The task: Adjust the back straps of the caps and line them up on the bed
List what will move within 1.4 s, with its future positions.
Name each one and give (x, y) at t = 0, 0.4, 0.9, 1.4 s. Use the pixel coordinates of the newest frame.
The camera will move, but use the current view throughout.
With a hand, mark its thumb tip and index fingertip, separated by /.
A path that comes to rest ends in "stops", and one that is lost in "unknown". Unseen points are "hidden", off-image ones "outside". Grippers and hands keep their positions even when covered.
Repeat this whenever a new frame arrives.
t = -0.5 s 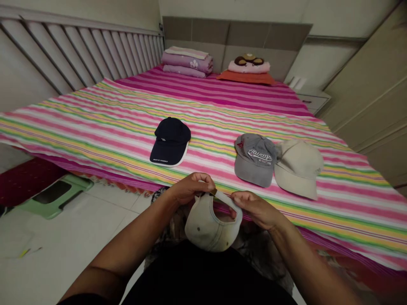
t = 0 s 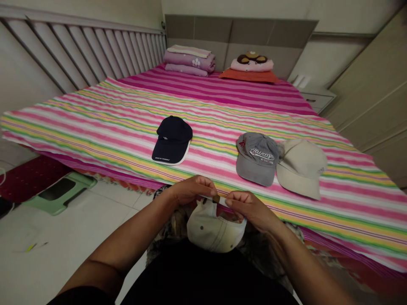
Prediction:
left hand: (217, 193)/(215, 195) (220, 203)/(217, 193) (222, 205)/(221, 195) (224, 198)/(219, 190)

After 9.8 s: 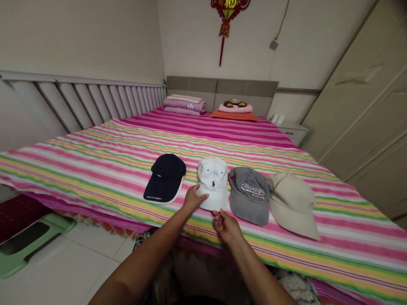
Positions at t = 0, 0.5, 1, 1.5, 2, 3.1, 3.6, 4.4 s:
navy blue cap: (165, 177) (165, 177) (166, 177) (153, 176) (151, 176) (229, 235) (240, 245) (238, 283)
left hand: (207, 195)/(201, 185) (190, 200)/(187, 194) (153, 197)/(154, 199) (140, 196)/(139, 196) (139, 195)/(135, 200) (194, 268)/(197, 248) (190, 263)/(198, 253) (210, 235)/(217, 228)
right hand: (219, 209)/(219, 210) (220, 210)/(221, 211) (223, 219)/(223, 217) (222, 223)/(224, 222) (221, 223)/(223, 222) (270, 216)/(256, 210) (268, 241)/(271, 235) (289, 263)/(282, 255)

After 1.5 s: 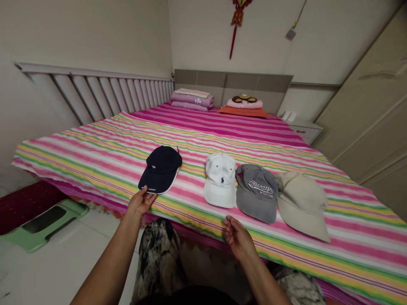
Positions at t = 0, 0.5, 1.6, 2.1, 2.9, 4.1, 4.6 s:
navy blue cap: (161, 169) (160, 168) (235, 230) (247, 239) (246, 275) (234, 277) (232, 277)
left hand: (148, 188)/(147, 187) (147, 186)/(144, 190) (200, 258)/(203, 240) (197, 253)/(204, 244) (219, 227)/(225, 221) (229, 235)/(233, 226) (230, 235)/(232, 229)
right hand: (228, 218)/(229, 217) (227, 218)/(229, 217) (280, 214)/(264, 207) (278, 238)/(281, 232) (299, 260)/(292, 253) (262, 235)/(257, 238) (250, 238)/(249, 249)

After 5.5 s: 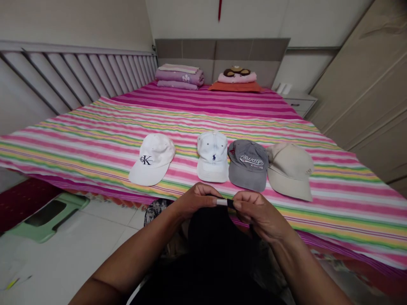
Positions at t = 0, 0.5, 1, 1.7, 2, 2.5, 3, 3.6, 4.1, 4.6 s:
left hand: (219, 203)/(222, 200) (222, 204)/(224, 202) (223, 204)/(223, 202) (223, 203)/(223, 199) (223, 203)/(223, 199) (223, 202)/(223, 199) (221, 201)/(218, 198) (217, 200)/(218, 200) (218, 200)/(211, 202) (217, 200)/(218, 202)
right hand: (232, 201)/(235, 209) (232, 205)/(234, 212) (233, 204)/(232, 209) (231, 202)/(231, 208) (228, 203)/(230, 209) (228, 201)/(231, 206) (226, 203)/(230, 206) (228, 204)/(233, 200) (223, 211)/(221, 205) (221, 210)/(219, 207)

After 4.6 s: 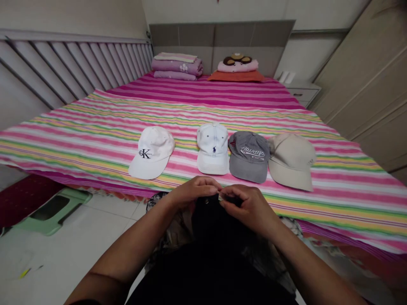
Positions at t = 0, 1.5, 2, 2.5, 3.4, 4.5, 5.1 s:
navy blue cap: (218, 225) (214, 203) (206, 202) (186, 194) (179, 178) (177, 145) (178, 147)
white CK logo cap: (151, 152) (151, 152) (151, 152) (151, 152) (148, 152) (121, 154) (171, 168)
right hand: (222, 201)/(219, 198) (251, 172)/(237, 178) (245, 174)/(230, 173) (222, 199)/(210, 197) (207, 189)/(200, 175) (186, 154)/(184, 154) (202, 170)/(190, 175)

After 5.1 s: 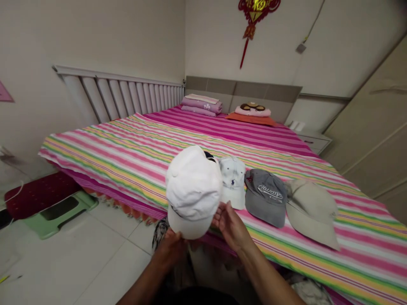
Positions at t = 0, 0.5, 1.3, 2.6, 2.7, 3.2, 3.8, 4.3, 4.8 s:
white CK logo cap: (193, 191) (238, 240) (272, 273) outside outside outside outside outside outside
left hand: (182, 233)/(181, 221) (198, 235)/(207, 234) (233, 229)/(239, 226) (259, 241)/(257, 240) (260, 244)/(257, 241) (261, 248)/(258, 245) (261, 251)/(258, 250) (260, 248)/(258, 248) (262, 251)/(259, 252)
right hand: (227, 200)/(214, 203) (269, 233)/(258, 210) (303, 273)/(285, 249) (302, 258)/(297, 266) (295, 258)/(292, 266) (283, 258)/(282, 268) (281, 264)/(273, 271) (279, 262)/(274, 270) (276, 258)/(274, 268)

